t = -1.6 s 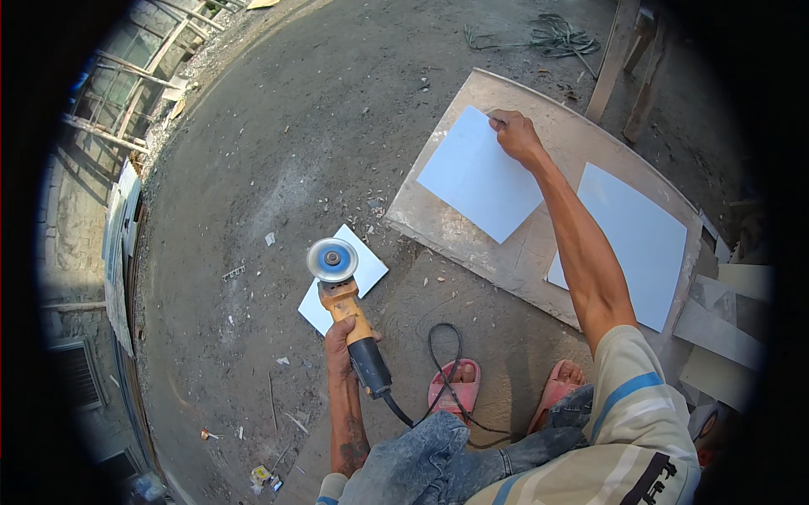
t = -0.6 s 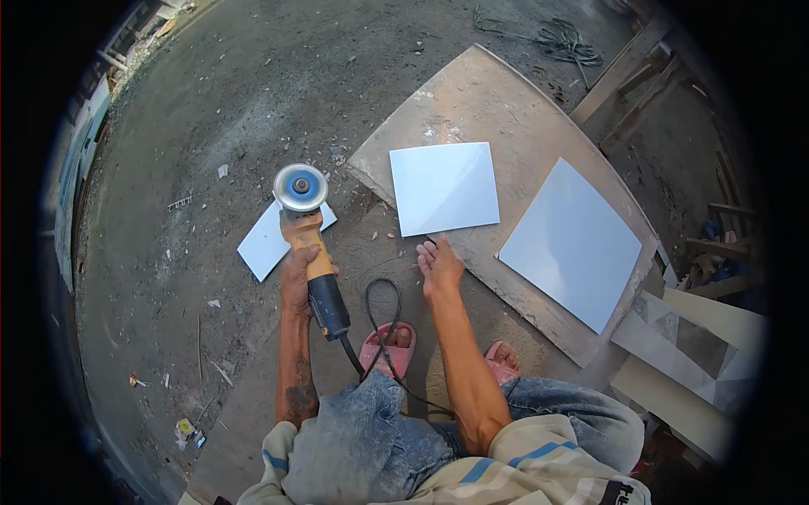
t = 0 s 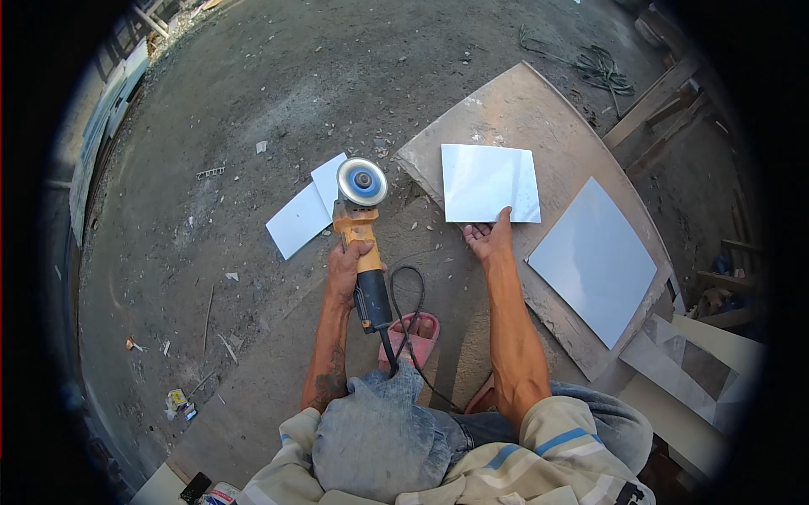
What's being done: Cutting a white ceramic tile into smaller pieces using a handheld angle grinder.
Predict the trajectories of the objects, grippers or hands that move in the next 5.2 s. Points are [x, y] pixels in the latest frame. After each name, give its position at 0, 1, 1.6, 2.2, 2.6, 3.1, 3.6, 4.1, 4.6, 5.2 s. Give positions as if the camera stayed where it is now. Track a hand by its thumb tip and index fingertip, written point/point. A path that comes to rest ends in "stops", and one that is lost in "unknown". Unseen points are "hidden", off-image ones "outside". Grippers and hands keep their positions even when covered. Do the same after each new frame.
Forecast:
yellow and black angle grinder: [363, 246] [441, 182] [452, 174] stops
small white ceramic tile: [489, 183] [519, 177] stops
left hand: [364, 245]/[363, 242] [451, 177]/[437, 173] [465, 166]/[447, 167] stops
right hand: [505, 206]/[482, 211] [531, 204]/[516, 206] stops

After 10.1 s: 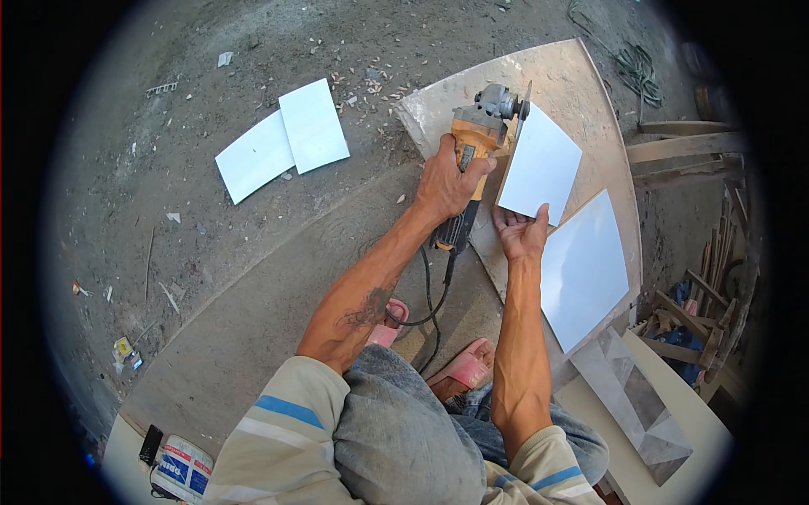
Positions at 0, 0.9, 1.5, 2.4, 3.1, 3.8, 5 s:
yellow and black angle grinder: [470, 162] [471, 162] [472, 161] [473, 162] [474, 164] [457, 167] [466, 185]
left hand: [491, 161]/[461, 149] [491, 162]/[462, 151] [492, 162]/[462, 152] [493, 162]/[462, 152] [492, 163]/[462, 155] [474, 166]/[448, 157] [484, 188]/[461, 179]

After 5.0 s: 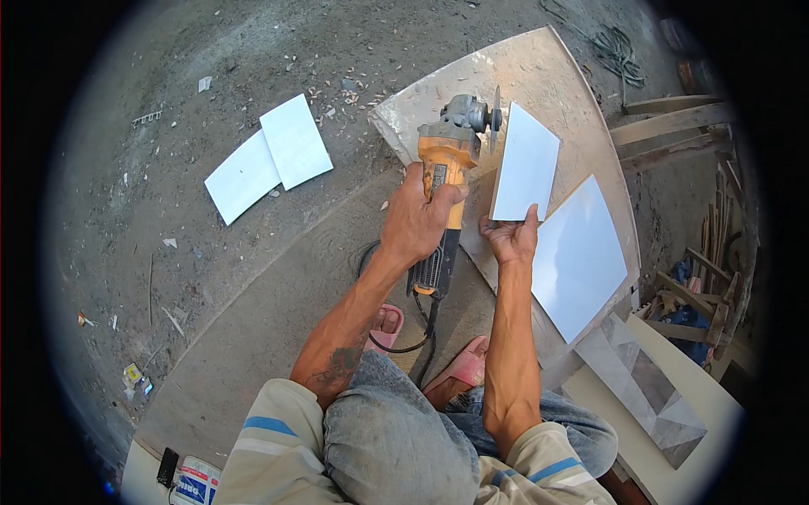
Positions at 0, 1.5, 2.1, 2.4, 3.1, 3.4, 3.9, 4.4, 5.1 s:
yellow and black angle grinder: [444, 187] [441, 197] [444, 205] stops
left hand: [460, 188]/[438, 181] [459, 191]/[438, 186] [460, 203]/[438, 197] [461, 204]/[440, 199] [462, 204]/[441, 199] [462, 202]/[440, 198] [459, 201]/[440, 197] [460, 199]/[440, 194] [457, 205]/[438, 197]

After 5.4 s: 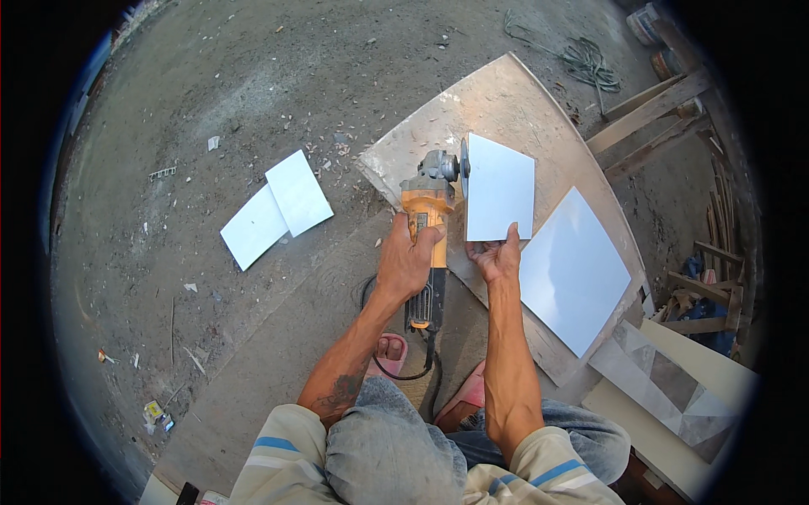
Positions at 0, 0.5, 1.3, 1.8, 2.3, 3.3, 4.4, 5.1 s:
yellow and black angle grinder: [427, 234] [426, 238] [425, 242] [428, 243] [424, 244] [427, 248] [426, 252] [425, 257]
left hand: [436, 227]/[420, 228] [437, 234]/[420, 233] [437, 241]/[420, 236] [437, 241]/[421, 237] [435, 242]/[419, 240] [436, 246]/[417, 244] [436, 251]/[417, 249] [435, 256]/[416, 251]

